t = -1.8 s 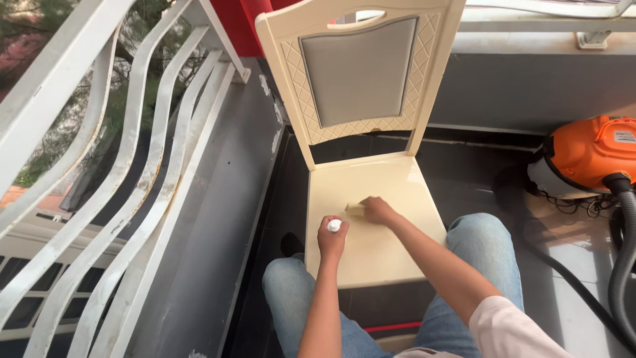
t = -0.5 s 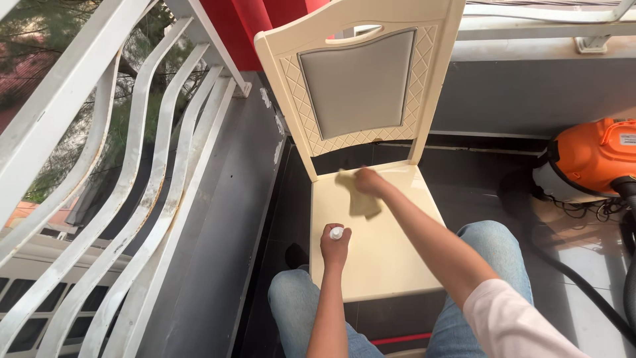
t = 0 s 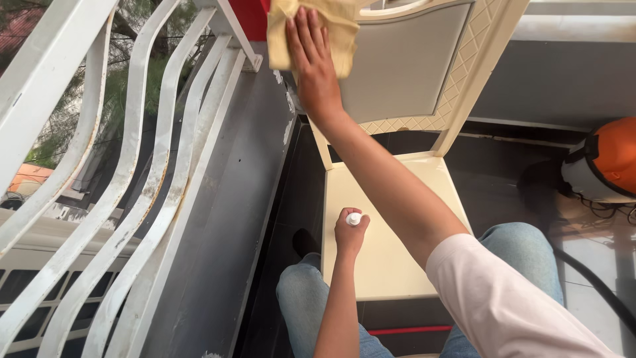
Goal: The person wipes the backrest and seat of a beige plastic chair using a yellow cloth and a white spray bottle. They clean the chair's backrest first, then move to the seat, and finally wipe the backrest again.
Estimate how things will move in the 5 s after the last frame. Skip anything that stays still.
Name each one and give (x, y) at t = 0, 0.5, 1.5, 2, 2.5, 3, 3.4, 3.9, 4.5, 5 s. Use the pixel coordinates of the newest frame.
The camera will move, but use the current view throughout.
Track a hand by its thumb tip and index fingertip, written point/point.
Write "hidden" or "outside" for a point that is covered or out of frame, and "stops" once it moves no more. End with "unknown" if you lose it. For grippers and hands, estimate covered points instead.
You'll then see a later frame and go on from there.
yellow cloth: (312, 38) (377, 194) (343, 163) (389, 172) (305, 36) (386, 210) (365, 129) (323, 93) (377, 205) (308, 59)
white spray bottle: (354, 219) (357, 224) (355, 228) (355, 231) (355, 226) (360, 230) (357, 230) (359, 224) (353, 237) (355, 224)
left hand: (367, 218)/(360, 215) (371, 223)/(364, 221) (367, 223)/(362, 221) (369, 226)/(364, 224) (368, 224)/(363, 223) (370, 227)/(365, 225) (371, 228)/(365, 225) (370, 225)/(364, 222) (366, 234)/(360, 231) (366, 222)/(360, 220)
right hand: (307, 53)/(289, 11) (372, 211)/(360, 188) (349, 176)/(330, 157) (393, 166)/(388, 159) (302, 60)/(287, 17) (381, 225)/(368, 207) (381, 148)/(372, 128) (323, 112)/(307, 84) (377, 188)/(372, 179) (310, 80)/(289, 45)

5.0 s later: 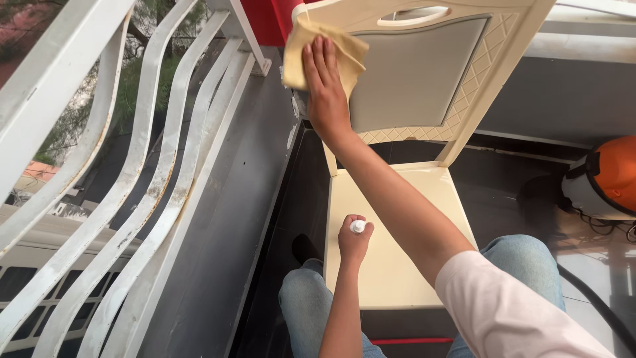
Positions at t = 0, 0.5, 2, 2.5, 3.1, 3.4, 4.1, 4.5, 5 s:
yellow cloth: (324, 57) (380, 216) (403, 179) (326, 37) (383, 212) (400, 120) (345, 164) (379, 195) (333, 14)
white spray bottle: (358, 227) (357, 234) (357, 241) (355, 231) (357, 230) (356, 239) (354, 232) (357, 247) (355, 236)
left hand: (369, 225)/(363, 223) (370, 234)/(363, 231) (371, 238)/(364, 235) (368, 230)/(362, 227) (371, 236)/(365, 233) (371, 238)/(365, 235) (369, 228)/(364, 226) (372, 245)/(365, 241) (369, 235)/(362, 232)
right hand: (324, 78)/(306, 41) (372, 226)/(365, 208) (417, 181)/(410, 171) (315, 58)/(321, 11) (381, 214)/(381, 211) (410, 132)/(404, 100) (345, 181)/(326, 162) (387, 194)/(372, 181) (328, 32)/outside

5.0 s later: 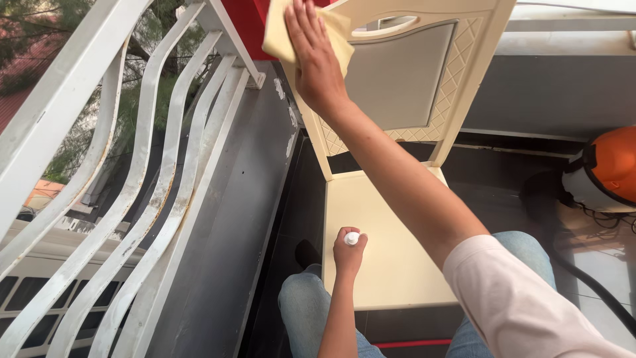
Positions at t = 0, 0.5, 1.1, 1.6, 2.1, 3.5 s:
yellow cloth: (308, 37) (350, 185) (354, 158) (318, 93) (378, 222) (360, 218)
white spray bottle: (351, 239) (351, 239) (352, 250) (351, 235) (350, 249) (348, 256)
left hand: (364, 236)/(358, 234) (364, 238)/(358, 235) (364, 248)/(358, 246) (362, 232)/(356, 230) (363, 249)/(357, 247) (362, 252)/(356, 250)
right hand: (305, 52)/(290, 4) (352, 198)/(335, 179) (362, 162)/(349, 151) (318, 106)/(305, 76) (374, 233)/(359, 214) (370, 216)/(357, 206)

